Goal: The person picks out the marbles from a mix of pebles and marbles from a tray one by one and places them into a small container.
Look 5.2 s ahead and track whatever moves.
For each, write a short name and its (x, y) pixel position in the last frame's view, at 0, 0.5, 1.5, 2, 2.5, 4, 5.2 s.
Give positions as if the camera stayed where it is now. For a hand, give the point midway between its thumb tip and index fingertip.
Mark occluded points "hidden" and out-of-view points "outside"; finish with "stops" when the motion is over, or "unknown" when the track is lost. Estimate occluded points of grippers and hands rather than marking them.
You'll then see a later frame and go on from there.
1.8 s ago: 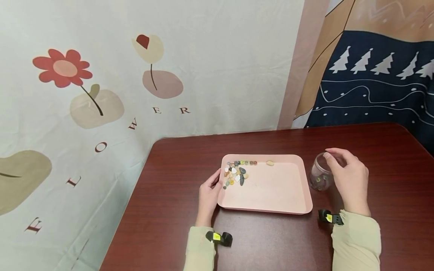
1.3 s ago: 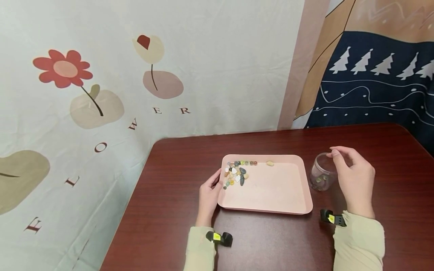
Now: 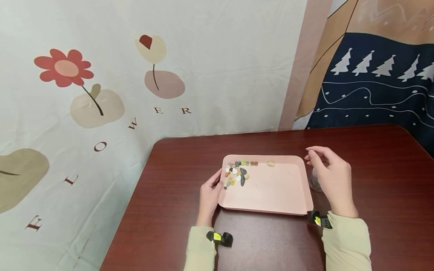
right hand: (304, 150) (296, 153) (267, 162) (260, 161) (253, 161) (249, 165) (250, 173)

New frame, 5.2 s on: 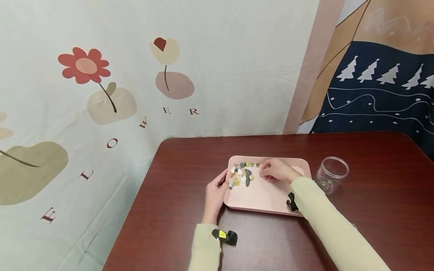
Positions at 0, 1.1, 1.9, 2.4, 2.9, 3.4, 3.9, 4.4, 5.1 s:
reddish-brown marble: (262, 166) (266, 166) (270, 171) (276, 168) (281, 166) (283, 162) (294, 159) (305, 156) (315, 154)
right hand: (255, 174) (261, 168) (263, 173) (268, 170) (275, 167) (278, 164) (287, 161) (297, 158) (309, 155)

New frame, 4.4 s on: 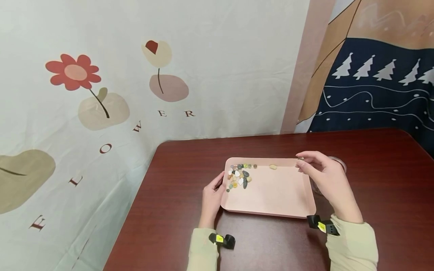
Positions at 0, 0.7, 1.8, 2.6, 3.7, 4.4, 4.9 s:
reddish-brown marble: (300, 158) (310, 155) (321, 153) (331, 151) (337, 153) (335, 154) (332, 155)
right hand: (292, 159) (305, 156) (318, 153) (327, 151) (334, 152) (331, 153) (328, 155)

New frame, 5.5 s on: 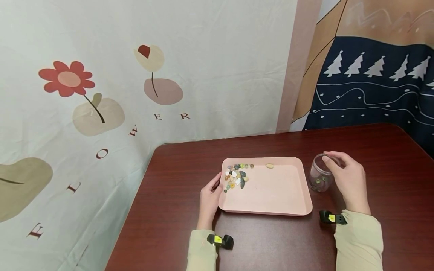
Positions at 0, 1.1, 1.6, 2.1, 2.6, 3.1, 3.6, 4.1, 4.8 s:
right hand: (321, 154) (319, 155) (318, 156) (318, 156) (320, 155) (325, 152) (331, 148) (325, 148) (308, 150)

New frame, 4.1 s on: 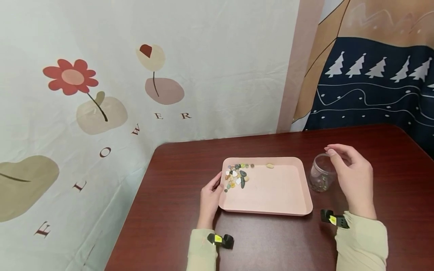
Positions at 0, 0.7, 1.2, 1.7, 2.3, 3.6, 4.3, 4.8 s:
right hand: (325, 148) (309, 150) (297, 153) (291, 156) (284, 158) (272, 157) (255, 162) (252, 162)

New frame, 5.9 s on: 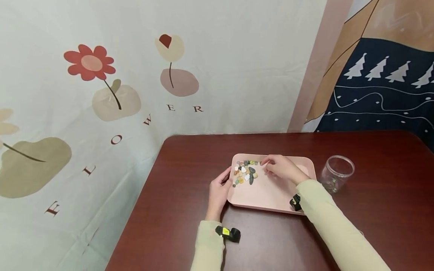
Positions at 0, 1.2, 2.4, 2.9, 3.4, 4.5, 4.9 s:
gray-brown marble: (262, 163) (261, 163) (261, 165) (264, 166) (267, 166) (272, 169) (276, 170)
right hand: (258, 166) (254, 165) (255, 171) (258, 170) (259, 169) (265, 171) (268, 172)

